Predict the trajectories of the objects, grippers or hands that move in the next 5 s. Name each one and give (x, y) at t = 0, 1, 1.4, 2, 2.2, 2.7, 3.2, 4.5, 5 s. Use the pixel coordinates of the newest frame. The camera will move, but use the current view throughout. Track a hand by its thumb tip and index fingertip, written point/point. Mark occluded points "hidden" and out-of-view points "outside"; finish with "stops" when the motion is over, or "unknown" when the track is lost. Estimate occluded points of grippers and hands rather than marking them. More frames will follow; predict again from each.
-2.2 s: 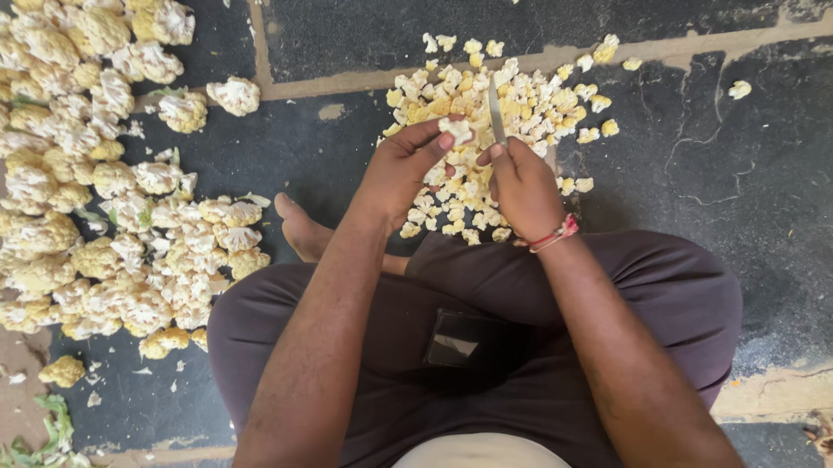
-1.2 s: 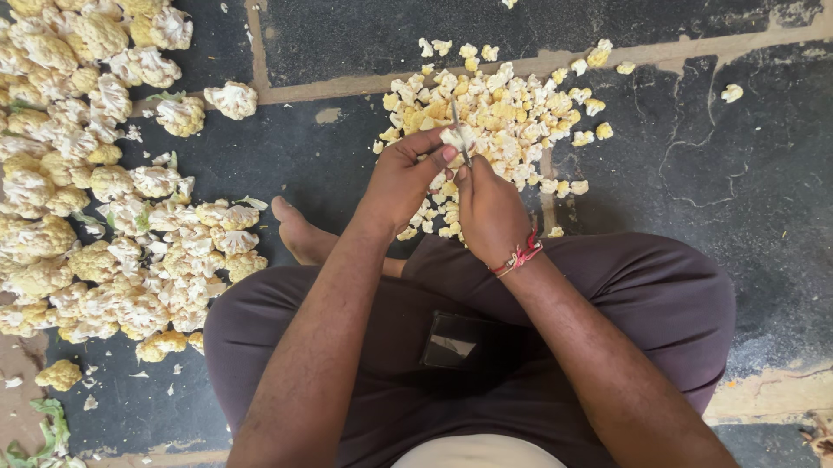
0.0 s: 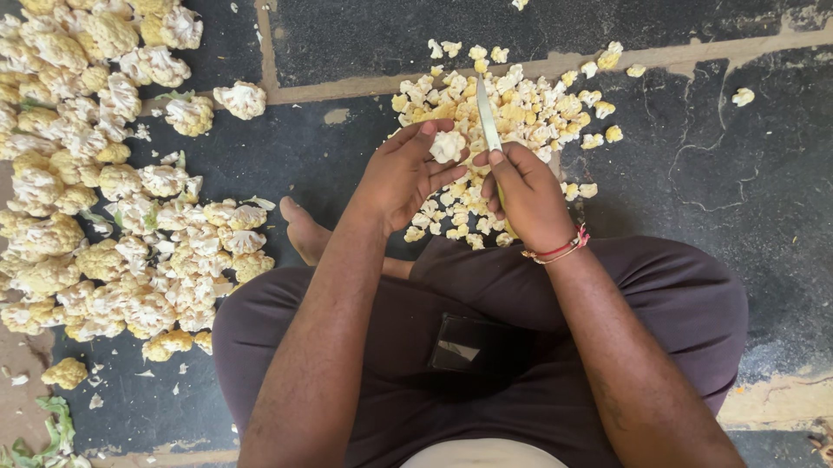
yellow-handled knife: (493, 144) (475, 159) (473, 162) (466, 175) (473, 177) (495, 178) hidden (481, 153) (478, 157)
cauliflower floret: (446, 146) (457, 147) (462, 146) (466, 146) (474, 143) (498, 151) (487, 150) (466, 141) (469, 145)
left hand: (426, 127)/(451, 127) (443, 142)/(459, 124) (447, 141)/(461, 120) (453, 143)/(464, 125) (463, 142)/(478, 122) (477, 145)/(505, 128) (475, 155)/(479, 128) (466, 144)/(465, 125) (466, 147)/(469, 128)
right hand: (496, 155)/(478, 166) (475, 169)/(466, 192) (473, 165)/(469, 189) (465, 168)/(464, 192) (494, 148)/(469, 199) (522, 137)/(501, 206) (233, 313)/(268, 259) (484, 166)/(490, 169) (478, 171)/(489, 173)

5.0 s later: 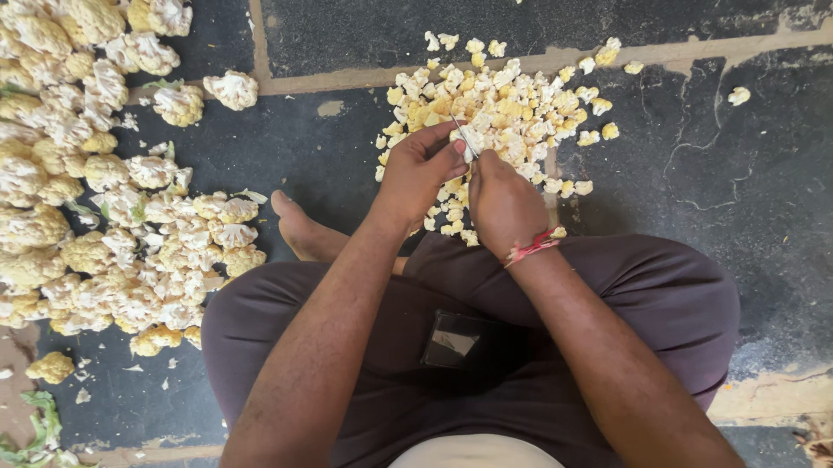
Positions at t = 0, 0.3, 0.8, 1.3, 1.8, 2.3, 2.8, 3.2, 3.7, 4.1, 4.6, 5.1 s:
yellow-handled knife: (475, 155) (515, 144) (530, 139) (487, 143) (470, 149) (484, 141) (468, 150) (501, 131) (609, 105) (546, 147) (532, 152) (523, 145)
cauliflower floret: (466, 143) (477, 152) (475, 160) (466, 135) (458, 141) (433, 135) (466, 137) (457, 126) hidden hidden hidden hidden
left hand: (463, 145)/(466, 126) (472, 149)/(476, 136) (469, 152)/(481, 137) (467, 144)/(462, 131) (466, 143)/(462, 135) (422, 128)/(433, 122) (450, 136)/(464, 125) (448, 126)/(463, 111) (475, 138)/(474, 117) (486, 174)/(469, 149) (395, 107)/(366, 90) (316, 124)/(310, 102)
right hand: (475, 169)/(486, 171) (491, 141)/(499, 144) (515, 131)/(511, 147) (493, 157)/(491, 160) (474, 163)/(479, 166) (485, 157)/(484, 168) (470, 171)/(477, 146) (503, 147)/(489, 162) (587, 122)/(590, 142) (525, 157)/(542, 146) (516, 167)/(528, 163) (504, 161)/(521, 160)

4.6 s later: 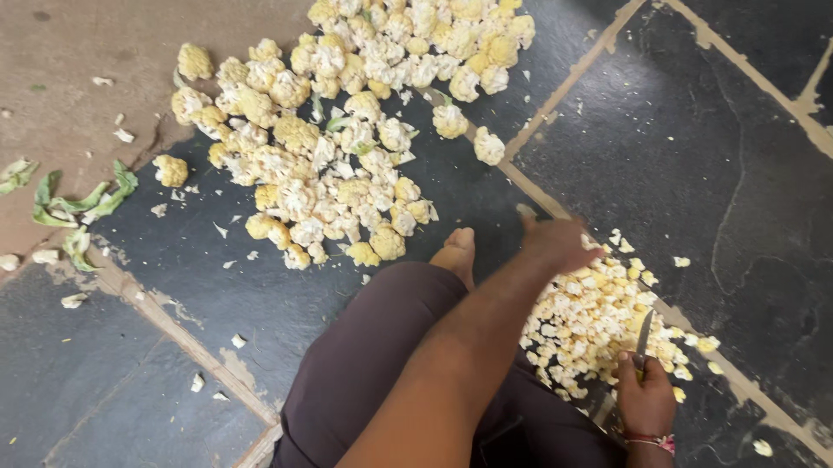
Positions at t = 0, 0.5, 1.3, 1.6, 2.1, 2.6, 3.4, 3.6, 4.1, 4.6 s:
yellow-handled knife: (640, 355) (642, 346) (642, 340) (643, 325) (696, 332) (700, 329) (707, 322) (706, 320) (705, 322) (712, 324)
cauliflower floret: hidden hidden hidden (537, 123) (678, 317) (596, 317) (698, 299) (693, 299) (670, 313) (650, 283)
left hand: (600, 253)/(577, 225) (539, 215)/(542, 201) (379, 79)/(378, 52) (534, 146)/(542, 97) (676, 288)/(684, 281) (614, 303)/(606, 297) (693, 291)/(700, 281) (690, 293)/(705, 285) (661, 303)/(673, 304) (666, 275)/(664, 272)
right hand: (624, 355)/(626, 360) (623, 345)/(627, 353) (626, 336)/(627, 344) (638, 330)/(628, 327) (694, 339)/(675, 327) (650, 323)/(642, 315) (710, 332)/(686, 326) (708, 331)/(688, 326) (676, 321)/(695, 310) (680, 321)/(692, 322)

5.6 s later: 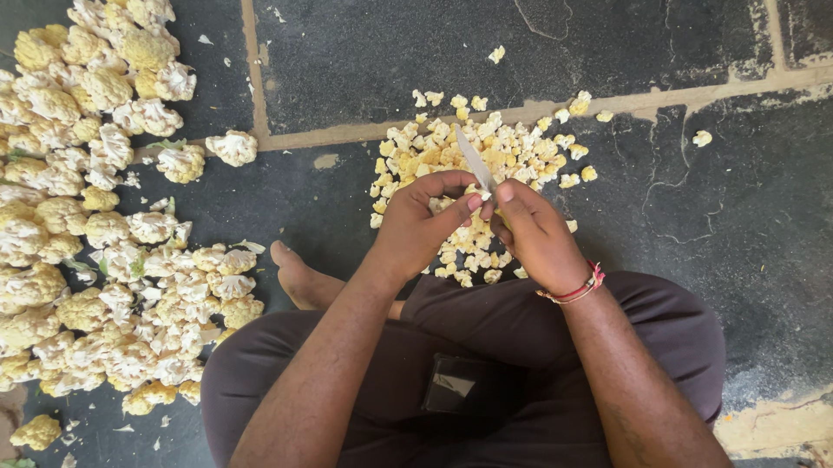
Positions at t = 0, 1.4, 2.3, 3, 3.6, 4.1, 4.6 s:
yellow-handled knife: (491, 186) (527, 196) (464, 187) (263, 274) (480, 203) (485, 197) (493, 192)
cauliflower floret: (476, 198) (463, 178) (467, 185) (465, 177) (467, 182) (462, 186) (450, 177)
left hand: (475, 203)/(476, 185) (446, 178)/(468, 154) (455, 182)/(473, 164) (457, 176)/(466, 159) (465, 190)/(471, 169) (459, 186)/(470, 174) (449, 181)/(453, 160)
right hand: (504, 189)/(488, 218) (526, 207)/(508, 214) (472, 204)/(460, 224) (289, 297)/(292, 287) (481, 222)/(488, 222) (484, 210)/(475, 221) (491, 208)/(489, 214)

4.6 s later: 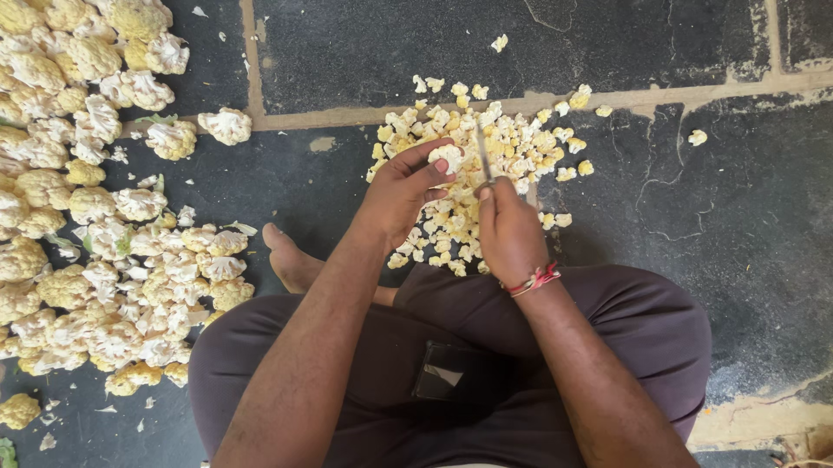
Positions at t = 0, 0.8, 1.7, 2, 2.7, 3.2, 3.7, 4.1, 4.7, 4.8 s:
yellow-handled knife: (488, 177) (463, 182) (462, 182) (459, 183) (581, 149) (518, 171) (510, 178) (515, 173) (506, 176) (508, 172)
left hand: (444, 164)/(449, 144) (454, 173)/(459, 152) (448, 169)/(452, 153) (448, 174)/(453, 161) (399, 137)/(390, 124) (429, 164)/(399, 143) (425, 129)/(407, 110) (413, 137)/(400, 125) (234, 111)/(218, 98) (152, 124)/(121, 108)
right hand: (485, 193)/(483, 199) (461, 201)/(472, 199) (462, 200)/(470, 202) (458, 201)/(467, 200) (568, 160)/(562, 166) (501, 186)/(514, 185) (492, 193)/(505, 188) (498, 187)/(509, 184) (491, 184)/(498, 182) (492, 180)/(500, 181)

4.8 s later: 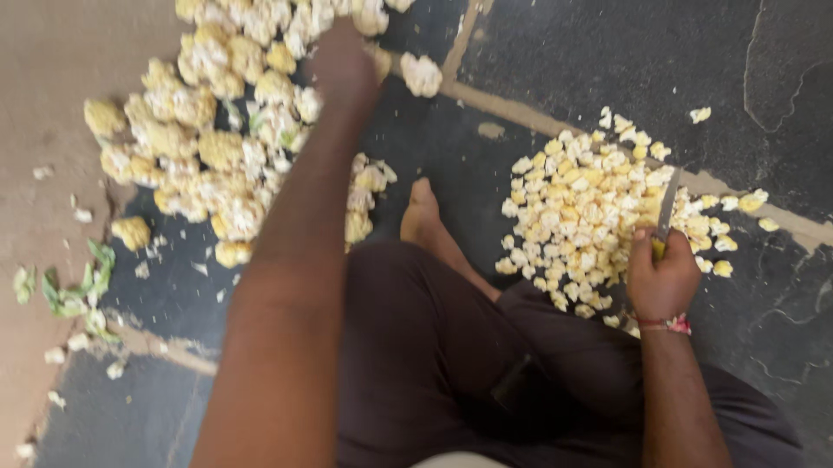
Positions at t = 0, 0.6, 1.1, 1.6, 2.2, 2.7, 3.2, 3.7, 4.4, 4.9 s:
yellow-handled knife: (661, 231) (664, 223) (679, 223) (663, 217) (649, 216) (646, 218) (639, 225) (436, 178) (636, 236) (660, 240)
cauliflower floret: hidden (293, 5) (627, 150) (635, 211) (628, 207) (624, 209) (632, 211) (635, 211) (628, 218) (623, 212)
left hand: (365, 55)/(351, 32) (298, 18)/(280, 5) (615, 136)/(621, 123) (634, 207)/(641, 196) (627, 205)/(639, 192) (623, 212)/(635, 194) (630, 212)/(646, 201) (634, 210)/(647, 198) (626, 222)/(633, 209) (621, 214)/(625, 199)
right hand: (642, 232)/(646, 236) (646, 221)/(648, 225) (676, 234)/(649, 232) (669, 228)/(647, 239) (651, 224)/(628, 243) (664, 215)/(621, 251) (665, 218)/(622, 257) (453, 227)/(463, 207) (629, 253)/(636, 258) (654, 249)/(651, 256)

